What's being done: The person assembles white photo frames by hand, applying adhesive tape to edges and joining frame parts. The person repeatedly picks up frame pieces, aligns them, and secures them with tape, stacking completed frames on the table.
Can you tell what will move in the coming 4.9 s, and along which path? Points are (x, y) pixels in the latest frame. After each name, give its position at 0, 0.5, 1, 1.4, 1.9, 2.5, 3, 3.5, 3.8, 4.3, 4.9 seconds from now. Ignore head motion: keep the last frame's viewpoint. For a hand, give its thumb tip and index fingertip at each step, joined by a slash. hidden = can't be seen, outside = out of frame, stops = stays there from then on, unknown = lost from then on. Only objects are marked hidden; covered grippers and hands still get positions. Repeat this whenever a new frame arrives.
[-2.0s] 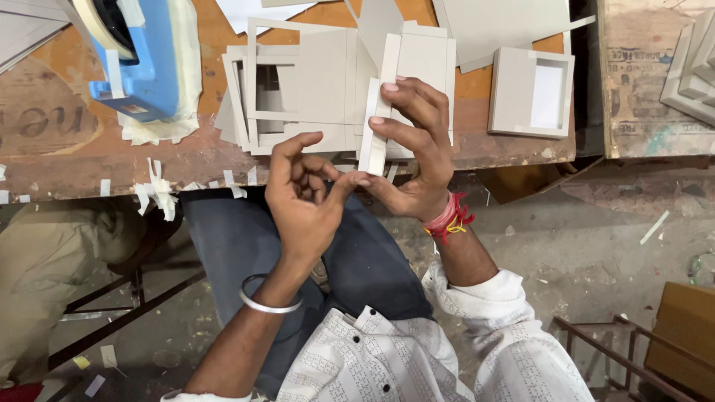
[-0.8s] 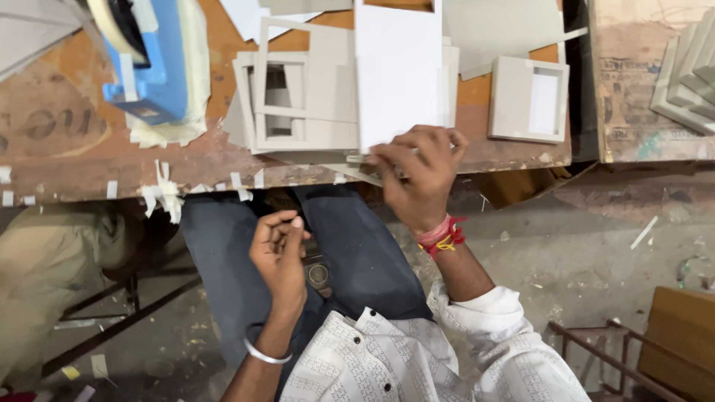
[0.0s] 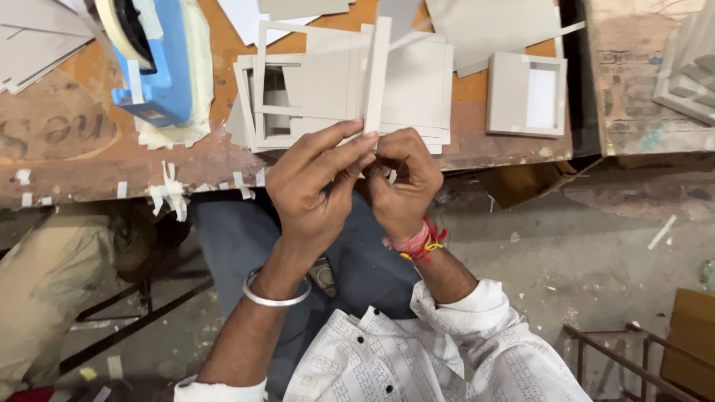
white cardboard box frame with window: (378, 78) (396, 79) (402, 78) (396, 77) (402, 71) (395, 71) (398, 74) (399, 75) (394, 82) (393, 88) (386, 93)
short strip of white tape: (135, 80) (135, 80) (135, 80) (137, 45) (113, 71) (84, 103) hidden hidden hidden hidden hidden
short strip of white tape: hidden hidden hidden hidden (160, 65) hidden hidden hidden hidden hidden (124, 132)
left hand: (370, 152)/(369, 133) (377, 142)/(379, 135) (176, 101)/(140, 85) (139, 65)/(140, 86) (131, 56)/(74, 38) (162, 114)/(98, 108) unknown
right hand: (375, 157)/(377, 154) (375, 150)/(395, 125) (377, 146)/(404, 116) (373, 145)/(397, 113) (369, 144)/(393, 113) (369, 141)/(394, 111) (369, 143)/(396, 113) (367, 143)/(396, 111) (366, 146)/(396, 115) (366, 145)/(393, 116) (361, 146)/(386, 120)

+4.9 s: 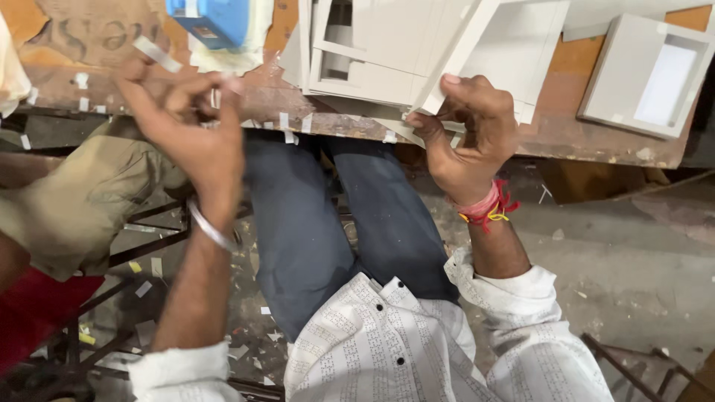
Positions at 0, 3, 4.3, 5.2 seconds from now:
white cardboard box frame with window: (460, 50) (451, 123) (428, 76) (440, 54)
short strip of white tape: (158, 54) hidden hidden (364, 58)
left hand: (235, 75)/(158, 51) (352, 84)/(339, 84) (372, 76)/(352, 56) (387, 102)/(336, 53)
right hand: (415, 112)/(453, 86) (500, 134)/(517, 124) (443, 90)/(444, 69) (413, 108)/(432, 100)

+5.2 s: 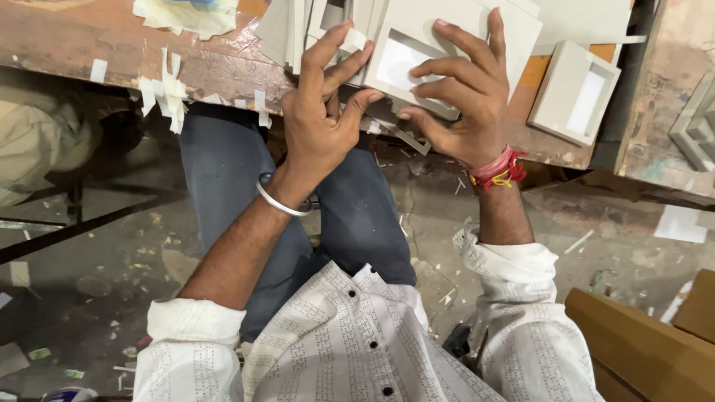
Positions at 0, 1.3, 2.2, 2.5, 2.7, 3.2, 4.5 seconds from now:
white cardboard box frame with window: (436, 54) (431, 60) (437, 44) (423, 56) (413, 54) (411, 55) (416, 65)
short strip of white tape: (354, 41) hidden (374, 114) (364, 129) (374, 114) hidden hidden
left hand: (378, 91)/(340, 31) (376, 94)/(372, 116) (374, 119)/(371, 129) (373, 129)/(366, 140) (376, 114)/(372, 131) (381, 107)/(379, 111) (371, 58)/(351, 65)
right hand: (401, 102)/(423, 97) (397, 103)/(422, 104) (405, 98)/(426, 95) (405, 103)/(410, 100) (409, 101)/(407, 102) (402, 100)/(407, 106) (380, 148)/(376, 117)

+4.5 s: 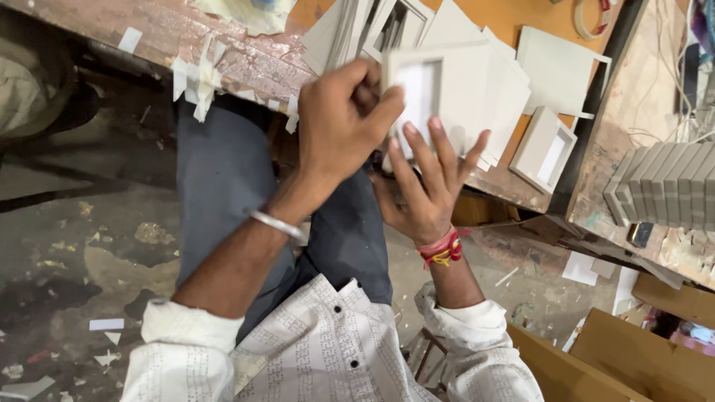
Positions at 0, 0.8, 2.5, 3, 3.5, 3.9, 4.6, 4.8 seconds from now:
white cardboard box frame with window: (436, 103) (439, 84) hidden hidden hidden (396, 101) (415, 100) (416, 101)
left hand: (398, 86)/(376, 88) (406, 131)/(397, 100) (252, 50)/(237, 26) (303, 68)/(291, 55) (291, 71)/(285, 65) (294, 71)/(287, 67) (341, 119)/(346, 114) (349, 118)/(355, 109)
right hand: (382, 169)/(390, 140) (419, 149)/(462, 73) unknown

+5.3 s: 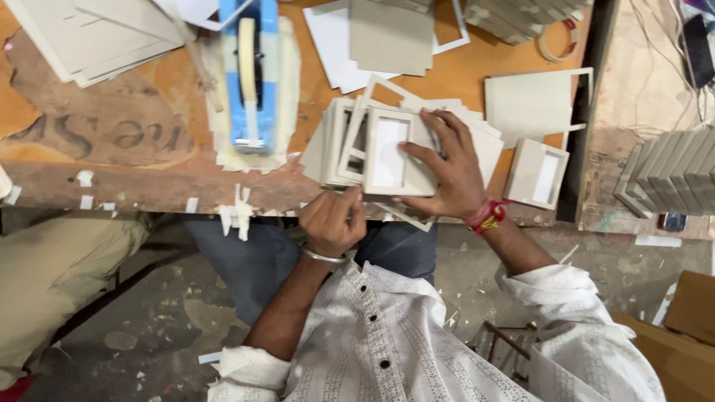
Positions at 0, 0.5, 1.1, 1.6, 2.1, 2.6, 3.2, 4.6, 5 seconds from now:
white cardboard box frame with window: (404, 152) (399, 152) (396, 150) (393, 150) (388, 146) (389, 144) (384, 144) (390, 138) (389, 138)
short strip of white tape: (251, 123) (251, 123) (251, 123) (251, 123) (251, 123) (243, 111) (158, 144) (374, 170) (368, 168)
left hand: (351, 189)/(357, 182) (380, 192)/(382, 176) (374, 187)/(370, 177) (364, 183)/(371, 177) (219, 116)/(200, 104) (224, 114)/(226, 123) (179, 136)/(148, 133) (389, 174)/(357, 155) (381, 181)/(346, 151)

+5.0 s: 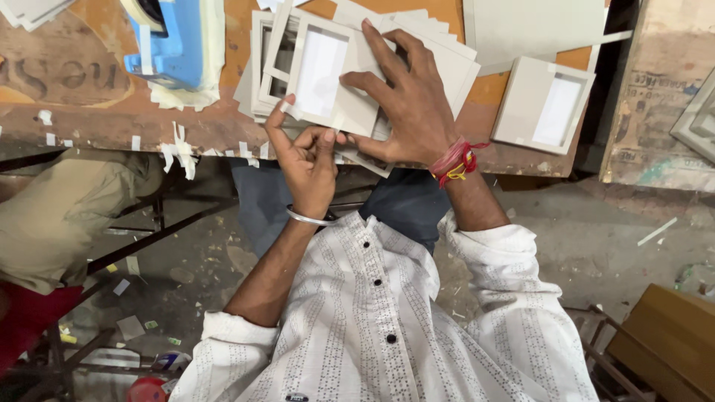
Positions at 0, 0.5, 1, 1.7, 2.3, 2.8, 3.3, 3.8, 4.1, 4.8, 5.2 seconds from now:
white cardboard box frame with window: (337, 76) (333, 82) (338, 91) (293, 187) (341, 171) (397, 128) (381, 112) (378, 107) stops
short strip of white tape: (289, 109) (275, 113) (268, 130) (206, 169) (239, 188) (329, 102) (302, 133) (296, 137) (333, 173) (347, 168) hidden
left hand: (334, 127)/(292, 97) (332, 131)/(273, 102) (334, 148)/(268, 115) (291, 187)/(212, 148) (303, 186)/(232, 159) (372, 141)/(314, 74) (332, 156)/(299, 117) (326, 154)/(292, 123) (338, 178)/(339, 167) (345, 172)/(354, 169) (344, 157)/(349, 171)
right hand: (352, 133)/(349, 81) (346, 139)/(346, 83) (353, 149)/(354, 85) (323, 265)/(327, 184) (308, 262)/(352, 238) (352, 236)/(410, 215) (370, 182)/(372, 84) (372, 164)/(375, 111) stops

